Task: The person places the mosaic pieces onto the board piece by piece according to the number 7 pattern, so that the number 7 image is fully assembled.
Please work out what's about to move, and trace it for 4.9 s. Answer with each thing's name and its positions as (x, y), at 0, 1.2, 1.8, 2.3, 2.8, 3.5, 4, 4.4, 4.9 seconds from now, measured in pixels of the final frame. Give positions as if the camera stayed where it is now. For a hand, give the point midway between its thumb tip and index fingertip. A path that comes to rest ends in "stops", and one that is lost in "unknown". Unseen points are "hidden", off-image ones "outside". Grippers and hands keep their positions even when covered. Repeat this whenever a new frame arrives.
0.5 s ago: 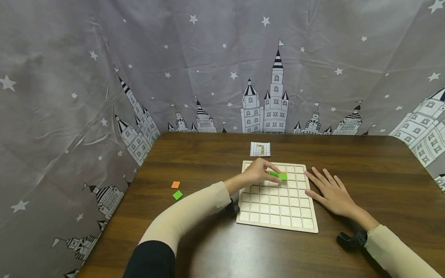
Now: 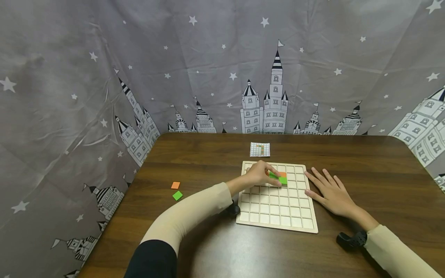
left hand: (272, 181) (272, 183) (273, 182) (268, 171) (252, 169) (216, 183) (200, 197) (197, 202) (197, 204)

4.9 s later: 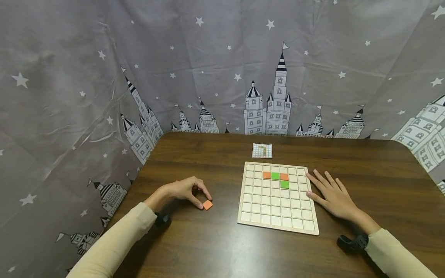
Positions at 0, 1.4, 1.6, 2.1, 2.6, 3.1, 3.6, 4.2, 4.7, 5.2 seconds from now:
orange square mosaic tile: (207, 205) (211, 194) (214, 190) (227, 185) (241, 183) (256, 182) (266, 185) (280, 190) (284, 191) (285, 193)
left hand: (199, 203) (201, 193) (204, 190) (217, 186) (231, 184) (246, 182) (256, 185) (271, 189) (275, 191) (276, 193)

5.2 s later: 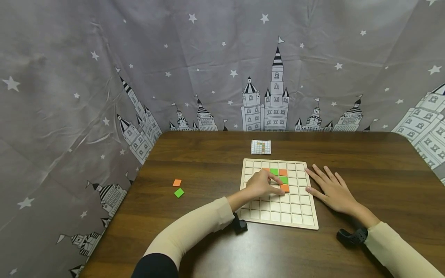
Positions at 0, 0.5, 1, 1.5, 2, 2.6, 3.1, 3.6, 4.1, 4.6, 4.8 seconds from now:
left hand: (275, 189) (275, 189) (275, 189) (275, 187) (261, 173) (226, 167) (194, 174) (175, 183) (170, 190) stops

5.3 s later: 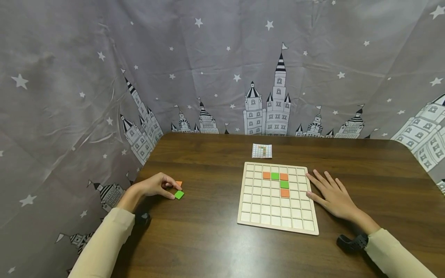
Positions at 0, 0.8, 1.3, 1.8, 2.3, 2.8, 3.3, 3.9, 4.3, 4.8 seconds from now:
green square mosaic tile: (179, 195) (185, 190) (198, 182) (212, 177) (227, 179) (245, 182) (264, 188) (279, 195) (284, 200) (285, 201)
left hand: (170, 194) (175, 190) (188, 184) (202, 179) (217, 180) (235, 184) (253, 188) (269, 196) (274, 201) (276, 202)

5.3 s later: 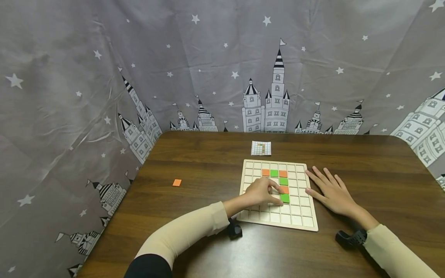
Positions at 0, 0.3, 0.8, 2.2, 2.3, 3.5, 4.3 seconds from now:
left hand: (275, 199) (275, 199) (275, 199) (248, 179) (241, 177) (181, 173) (168, 180)

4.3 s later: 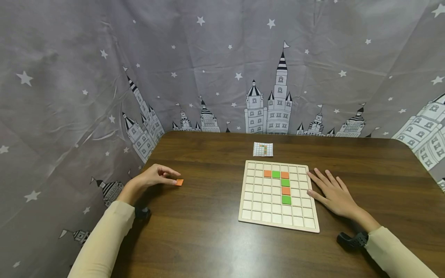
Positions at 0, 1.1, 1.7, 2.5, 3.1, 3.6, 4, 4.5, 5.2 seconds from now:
orange square mosaic tile: (179, 182) (180, 182) (180, 182) (187, 180) (198, 179) (212, 183) (227, 185) (249, 189) (277, 201)
left hand: (170, 179) (169, 182) (170, 182) (177, 180) (188, 180) (203, 184) (217, 187) (239, 190) (266, 202)

